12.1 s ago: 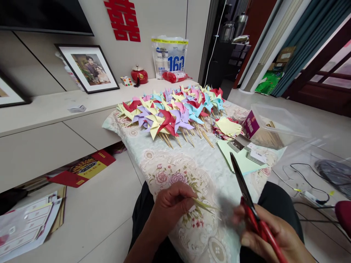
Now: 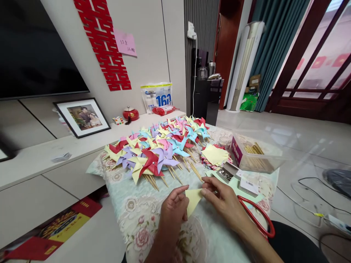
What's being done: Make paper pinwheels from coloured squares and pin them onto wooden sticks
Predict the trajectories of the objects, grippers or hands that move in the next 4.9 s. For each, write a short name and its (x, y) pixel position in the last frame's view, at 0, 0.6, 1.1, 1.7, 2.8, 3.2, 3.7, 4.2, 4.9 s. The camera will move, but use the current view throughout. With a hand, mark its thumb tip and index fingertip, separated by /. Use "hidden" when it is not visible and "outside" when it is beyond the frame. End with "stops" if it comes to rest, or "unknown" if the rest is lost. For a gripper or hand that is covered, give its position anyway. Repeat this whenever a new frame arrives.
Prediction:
red-handled scissors: (246, 205) (246, 205) (224, 187) (232, 197) (228, 192) (222, 187) (225, 190) stops
yellow paper square: (193, 199) (193, 204) (193, 202) (195, 204) (192, 198) (191, 199) (197, 210) (198, 207) (193, 205)
left hand: (191, 195)/(189, 187) (188, 194)/(191, 193) (187, 194)/(190, 194) (190, 198)/(192, 194) (189, 194)/(187, 202) (190, 195)/(186, 204) (196, 202)/(195, 208) (193, 200)/(190, 193) (190, 203)/(188, 194)
right hand: (201, 189)/(200, 181) (195, 191)/(194, 186) (223, 189)/(220, 187) (196, 193)/(197, 181) (231, 196)/(231, 196) (225, 191)/(225, 190) (200, 202)/(197, 191) (199, 199)/(200, 191) (200, 197)/(198, 190)

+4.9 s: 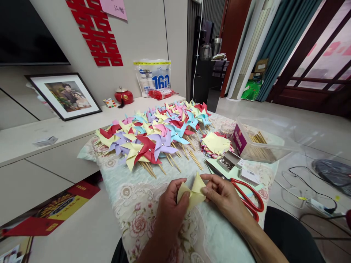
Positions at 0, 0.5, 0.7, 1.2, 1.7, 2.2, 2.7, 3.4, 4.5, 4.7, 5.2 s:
yellow paper square: (193, 194) (189, 189) (187, 193) (195, 203) (200, 207) (202, 209) (198, 171) (209, 184) (194, 175) (192, 174) (195, 174)
left hand: (190, 192)/(187, 183) (189, 189)/(183, 180) (190, 190)/(183, 180) (197, 197)/(193, 189) (193, 192)/(193, 191) (200, 202)/(201, 189) (200, 169)/(196, 162) (203, 176)/(201, 175) (198, 173)/(194, 165) (197, 172)/(195, 165) (200, 174)/(200, 167)
right hand: (201, 187)/(199, 179) (200, 191)/(198, 175) (197, 195)/(195, 177) (198, 192)/(197, 173) (200, 189)/(197, 170) (201, 190)/(196, 173) (214, 177)/(209, 160) (217, 176)/(216, 159) (214, 187)/(210, 186) (205, 194)/(197, 194) (202, 193)/(200, 196)

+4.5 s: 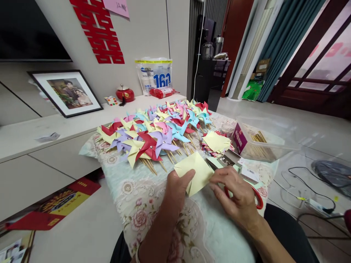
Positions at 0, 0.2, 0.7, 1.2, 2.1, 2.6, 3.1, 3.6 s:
yellow paper square: (195, 172) (193, 171) (196, 172) (197, 171) (199, 173) (199, 173) (200, 183) (205, 194)
left hand: (199, 170)/(195, 163) (197, 169)/(195, 162) (201, 172)/(201, 165) (200, 174)/(205, 172) (204, 180)/(205, 179) (203, 180)/(204, 178) (193, 185)/(199, 181) (200, 194)/(198, 195)
right hand: (214, 184)/(210, 182) (205, 191)/(198, 190) (202, 189)/(200, 192) (208, 183)/(206, 190) (207, 179)/(209, 188) (206, 178)/(208, 188) (217, 177)/(220, 154) (206, 192)/(202, 162)

